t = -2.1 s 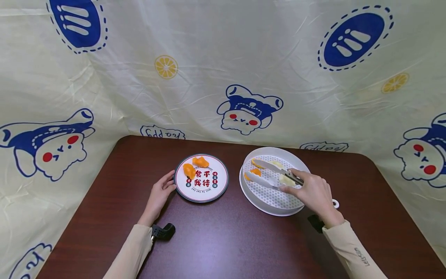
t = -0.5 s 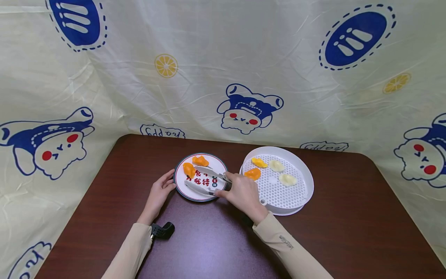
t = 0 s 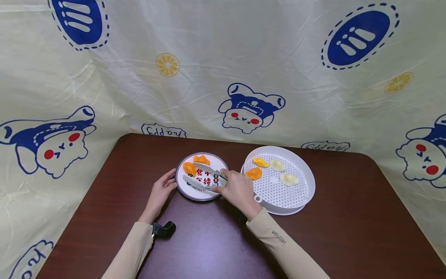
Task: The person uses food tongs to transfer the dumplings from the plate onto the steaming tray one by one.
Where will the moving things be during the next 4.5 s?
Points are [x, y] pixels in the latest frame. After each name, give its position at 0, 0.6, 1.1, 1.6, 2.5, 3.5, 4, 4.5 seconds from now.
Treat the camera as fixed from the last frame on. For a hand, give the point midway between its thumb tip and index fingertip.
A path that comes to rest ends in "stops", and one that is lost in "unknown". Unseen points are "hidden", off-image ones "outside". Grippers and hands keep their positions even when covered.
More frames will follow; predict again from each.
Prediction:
white-tipped metal food tongs: [215, 181] [216, 180] [228, 180] [243, 178] [291, 196] [302, 202] [301, 202] [290, 192]
orange dumpling: [190, 168] [189, 168] [198, 168] [213, 168] [257, 176] [266, 184] stops
right hand: [225, 179] [226, 178] [238, 179] [256, 180] [299, 193] [309, 199] [309, 198] [296, 188]

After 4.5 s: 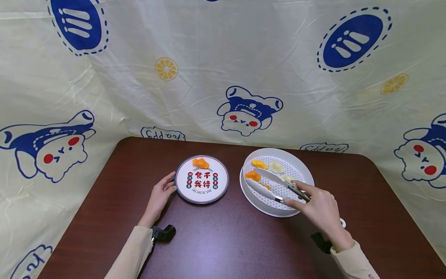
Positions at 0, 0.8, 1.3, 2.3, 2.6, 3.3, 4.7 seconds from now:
white-tipped metal food tongs: [289, 194] [250, 178] [236, 174] [226, 168] [228, 167] [253, 169] [312, 197]
orange dumpling: [201, 163] [201, 163] [201, 163] [200, 165] [200, 162] [221, 160] [272, 180]
right hand: [295, 189] [257, 177] [243, 172] [235, 169] [237, 167] [263, 168] [317, 193]

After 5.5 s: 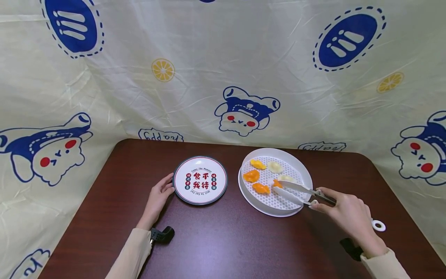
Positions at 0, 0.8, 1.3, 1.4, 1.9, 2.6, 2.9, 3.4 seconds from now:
white-tipped metal food tongs: [315, 199] [310, 198] [301, 194] [296, 194] [269, 198] [248, 210] [246, 215] hidden
right hand: [319, 197] [315, 195] [305, 191] [302, 191] [280, 193] [256, 202] [254, 209] unknown

